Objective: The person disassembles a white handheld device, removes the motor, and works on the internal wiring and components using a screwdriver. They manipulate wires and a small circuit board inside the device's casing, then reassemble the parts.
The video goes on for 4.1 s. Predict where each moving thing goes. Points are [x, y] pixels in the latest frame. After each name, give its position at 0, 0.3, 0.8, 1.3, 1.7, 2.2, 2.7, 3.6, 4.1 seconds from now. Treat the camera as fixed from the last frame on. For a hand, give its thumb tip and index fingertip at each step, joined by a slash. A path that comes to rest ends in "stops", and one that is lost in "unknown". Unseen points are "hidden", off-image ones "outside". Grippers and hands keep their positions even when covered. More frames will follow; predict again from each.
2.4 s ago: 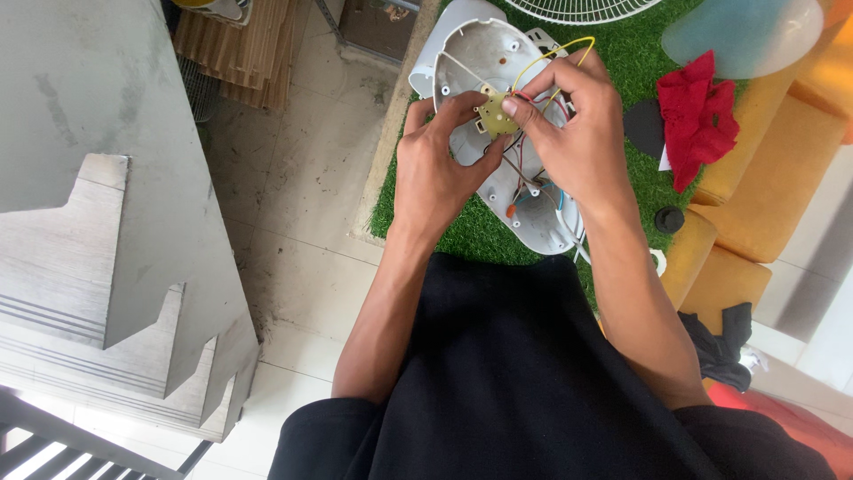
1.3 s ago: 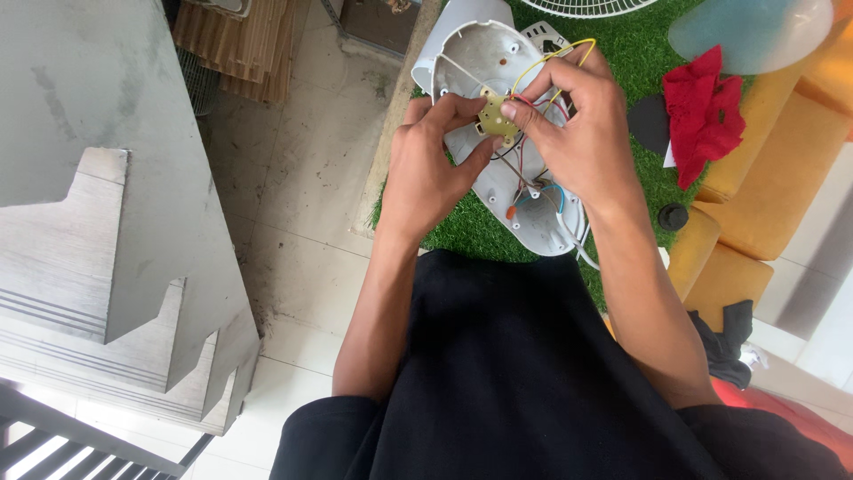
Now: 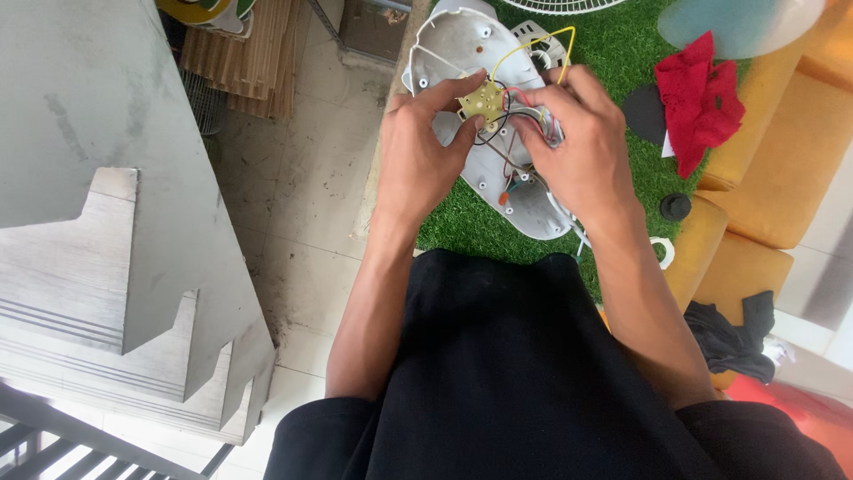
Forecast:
white plastic fan casing: [493, 131] [495, 131] [497, 131] [509, 140] [495, 136] stops
small yellow switch board with wires: [482, 101] [483, 104] [480, 106] [499, 112] [484, 109] [483, 106] [479, 108] [487, 114] [484, 114]
left hand: [480, 125]/[481, 71] [480, 127]/[481, 73] [479, 126]/[476, 78] [493, 132]/[491, 81] [486, 129]/[474, 83] [488, 129]/[465, 94] [483, 131]/[461, 97] [476, 121]/[463, 96] [476, 121]/[457, 102]
right hand: [513, 124]/[524, 95] [522, 145]/[523, 124] [675, 159]/[683, 142] [547, 183]/[541, 153] [520, 143]/[493, 110] [520, 147]/[488, 105] [517, 151]/[476, 91] [503, 158]/[482, 95] [486, 156]/[482, 99]

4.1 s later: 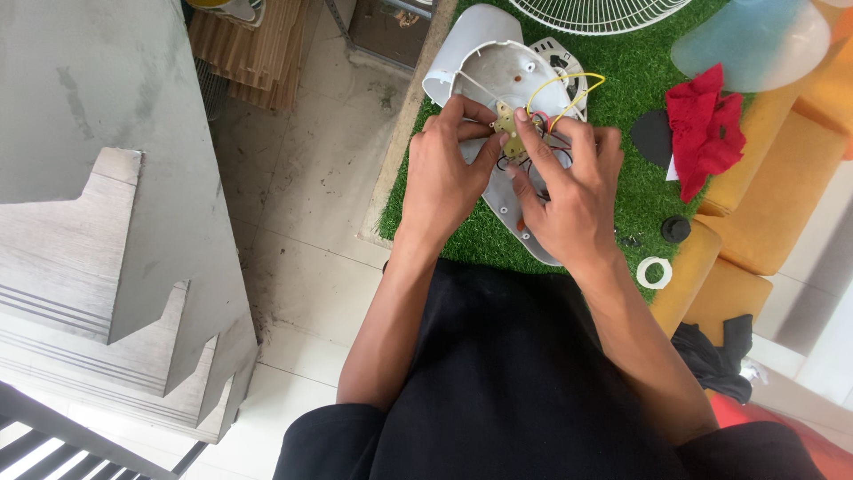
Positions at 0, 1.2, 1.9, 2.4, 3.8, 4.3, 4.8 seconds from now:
white plastic fan casing: [517, 152] [515, 153] [515, 152] [519, 151] [511, 152] [507, 148] [494, 148]
small yellow switch board with wires: [513, 132] [510, 136] [513, 135] [512, 135] [502, 133] [501, 133] [488, 132]
left hand: [504, 138]/[486, 117] [515, 152]/[492, 122] [512, 154]/[508, 126] [516, 177]/[511, 127] [501, 143]/[489, 146] [514, 142]/[459, 87] [505, 141]/[443, 85]
right hand: [510, 173]/[514, 118] [509, 172]/[513, 120] [508, 172]/[515, 117] [520, 176]/[514, 119] [552, 267]/[580, 222] [625, 283]/[632, 269] [611, 275]/[614, 269]

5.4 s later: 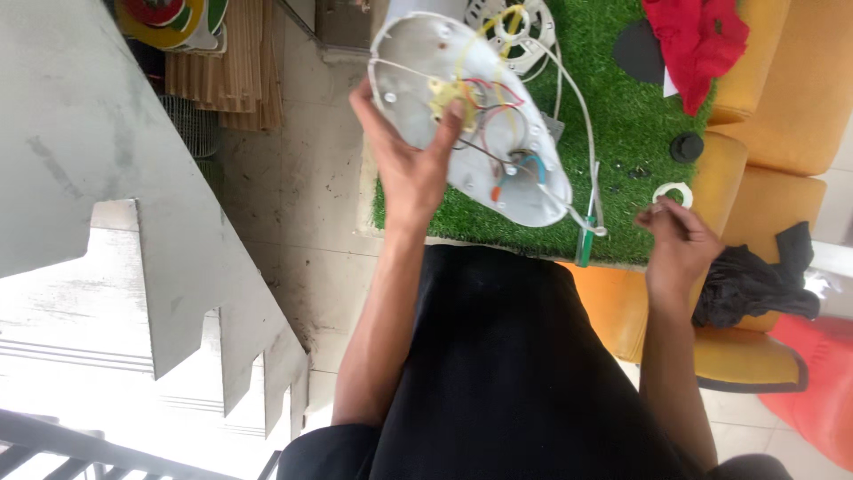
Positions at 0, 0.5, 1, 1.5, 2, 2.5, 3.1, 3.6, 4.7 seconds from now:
white plastic fan casing: [469, 120] [438, 121] [437, 120] [443, 126] [447, 126] [448, 123] [449, 123] [449, 123] [440, 110]
small yellow switch board with wires: [454, 103] [436, 117] [431, 117] [435, 122] [440, 121] [441, 121] [442, 122] [441, 123] [427, 102]
small metal screw: hidden [450, 138] [429, 118] [427, 119] [425, 118] hidden hidden hidden hidden
left hand: [458, 107]/[386, 74] [442, 121]/[381, 87] [441, 131]/[385, 96] [447, 136]/[392, 100] [451, 139]/[395, 100] [454, 141]/[395, 102] [452, 143]/[395, 104] [454, 142]/[396, 105] [427, 107]/[360, 86]
right hand: [659, 208]/[659, 198] [456, 145]/[462, 129] [435, 122]/[441, 109] [437, 126]/[435, 107] [434, 128]/[432, 114] [423, 119]/[425, 112] [426, 131]/[429, 109] [428, 127]/[426, 110] [603, 225]/[613, 206]

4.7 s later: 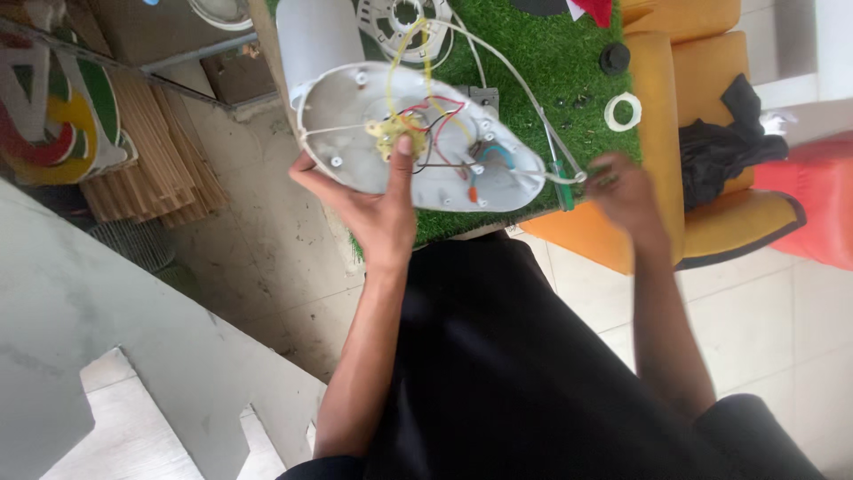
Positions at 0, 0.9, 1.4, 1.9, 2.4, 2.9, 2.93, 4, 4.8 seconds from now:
white plastic fan casing: [416, 140] [424, 168] [407, 172] [408, 167] [407, 166] [406, 163] [405, 163] [402, 159] [401, 166]
small yellow switch board with wires: [400, 136] [406, 158] [392, 167] [394, 163] [393, 161] [393, 159] [393, 159] [388, 156] [388, 164]
green-handled screwdriver: [558, 175] [702, 186] [510, 251] [512, 247] [508, 243] [505, 240] [504, 239] [509, 242] [495, 257]
left hand: [403, 142]/[325, 142] [413, 159]/[360, 133] [403, 173]/[350, 140] [404, 172]/[350, 137] [403, 170]/[349, 135] [401, 167]/[349, 134] [401, 166]/[349, 134] [400, 170]/[344, 133] [396, 173]/[342, 138]
right hand: [585, 185]/[588, 164] [793, 221]/[763, 188] [548, 300]/[575, 265] [550, 293]/[574, 251] [551, 290]/[573, 249] [546, 286]/[569, 247] [545, 286]/[568, 247] [560, 297]/[583, 267] [530, 302]/[566, 274]

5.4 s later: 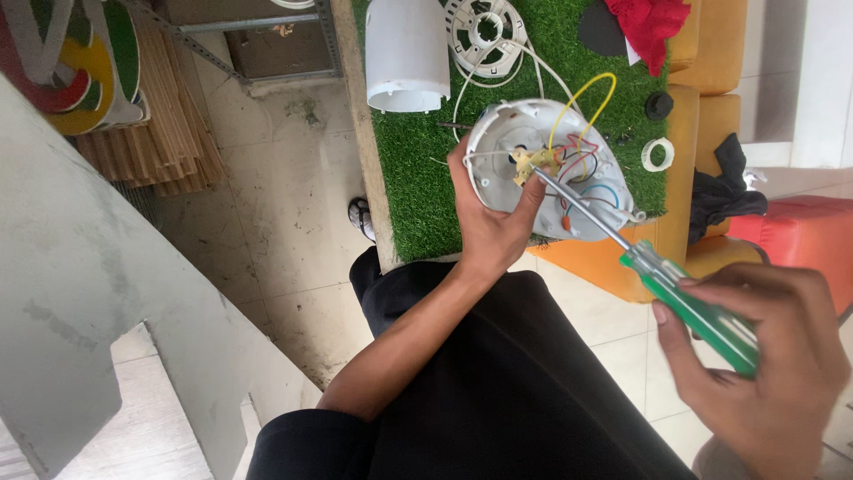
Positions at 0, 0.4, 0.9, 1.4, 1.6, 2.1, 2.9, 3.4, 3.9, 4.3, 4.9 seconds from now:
white plastic fan casing: [548, 168] [544, 166] [541, 166] [542, 184] [542, 185] [539, 193] stops
small yellow switch board with wires: [534, 164] [531, 162] [527, 163] [529, 182] [530, 184] [530, 194] [532, 200] [527, 195] stops
green-handled screwdriver: [648, 265] [640, 263] [618, 276] [630, 287] [623, 296] [625, 303] [624, 305] [628, 290] [627, 296] [615, 304] [626, 296]
left hand: [542, 178]/[483, 131] [539, 178]/[481, 132] [534, 180]/[476, 134] [536, 194]/[481, 144] [539, 198]/[488, 151] [535, 207]/[490, 160] [535, 211]/[490, 162] [532, 211]/[486, 162] [532, 203]/[485, 156] [530, 208]/[485, 160] [530, 210]/[484, 162]
right hand: [674, 298]/[703, 285] [643, 301]/[688, 281] [619, 322]/[663, 285] [625, 329]/[659, 289] [624, 344]/[655, 308] [632, 348]/[649, 309] [613, 309]/[620, 290] [612, 317]/[633, 263] [620, 331]/[618, 286] [609, 337]/[632, 290] [626, 316]/[634, 302]

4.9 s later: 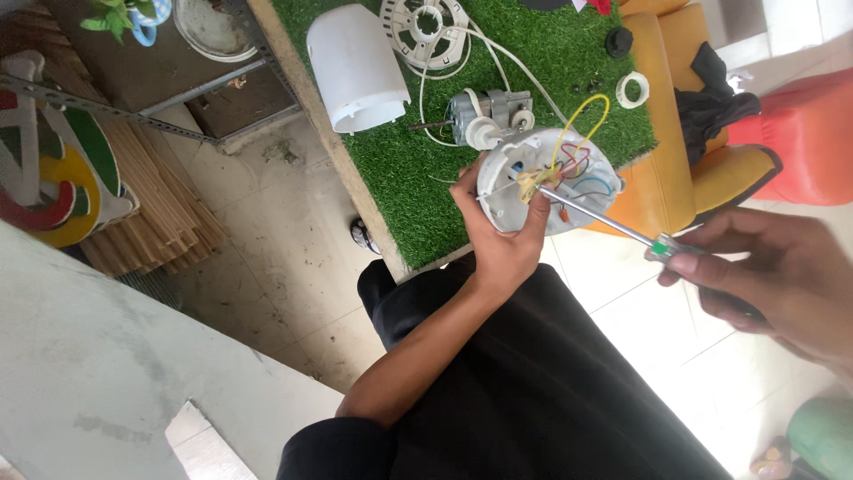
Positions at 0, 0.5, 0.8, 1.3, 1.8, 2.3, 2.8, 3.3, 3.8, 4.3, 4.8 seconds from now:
white plastic fan casing: [548, 180] [545, 179] [544, 179] [543, 178] [542, 174] [541, 169] [537, 167] stops
small yellow switch board with wires: [536, 181] [533, 181] [532, 180] [528, 178] [529, 175] [526, 170] [521, 167] [516, 163] [513, 156] [516, 164] [515, 162]
green-handled screwdriver: [664, 249] [656, 261] [661, 246] [655, 244] [652, 250] [653, 238] [652, 235] [644, 226] [643, 218] [632, 249] [627, 242]
left hand: [544, 194]/[486, 161] [540, 192]/[482, 160] [540, 195]/[481, 161] [540, 191]/[480, 159] [539, 189]/[480, 156] [535, 181]/[475, 153] [528, 181]/[468, 151] [527, 175]/[464, 144] stops
right hand: [670, 270]/[673, 253] [657, 287]/[671, 253] [675, 284]/[688, 235] [670, 268]/[668, 242] [671, 294]/[678, 243] [674, 272]/[685, 230] [680, 248]/[680, 221] [664, 263]/[665, 232] [679, 248]/[684, 224] [651, 296]/[662, 263] [656, 287]/[665, 248]

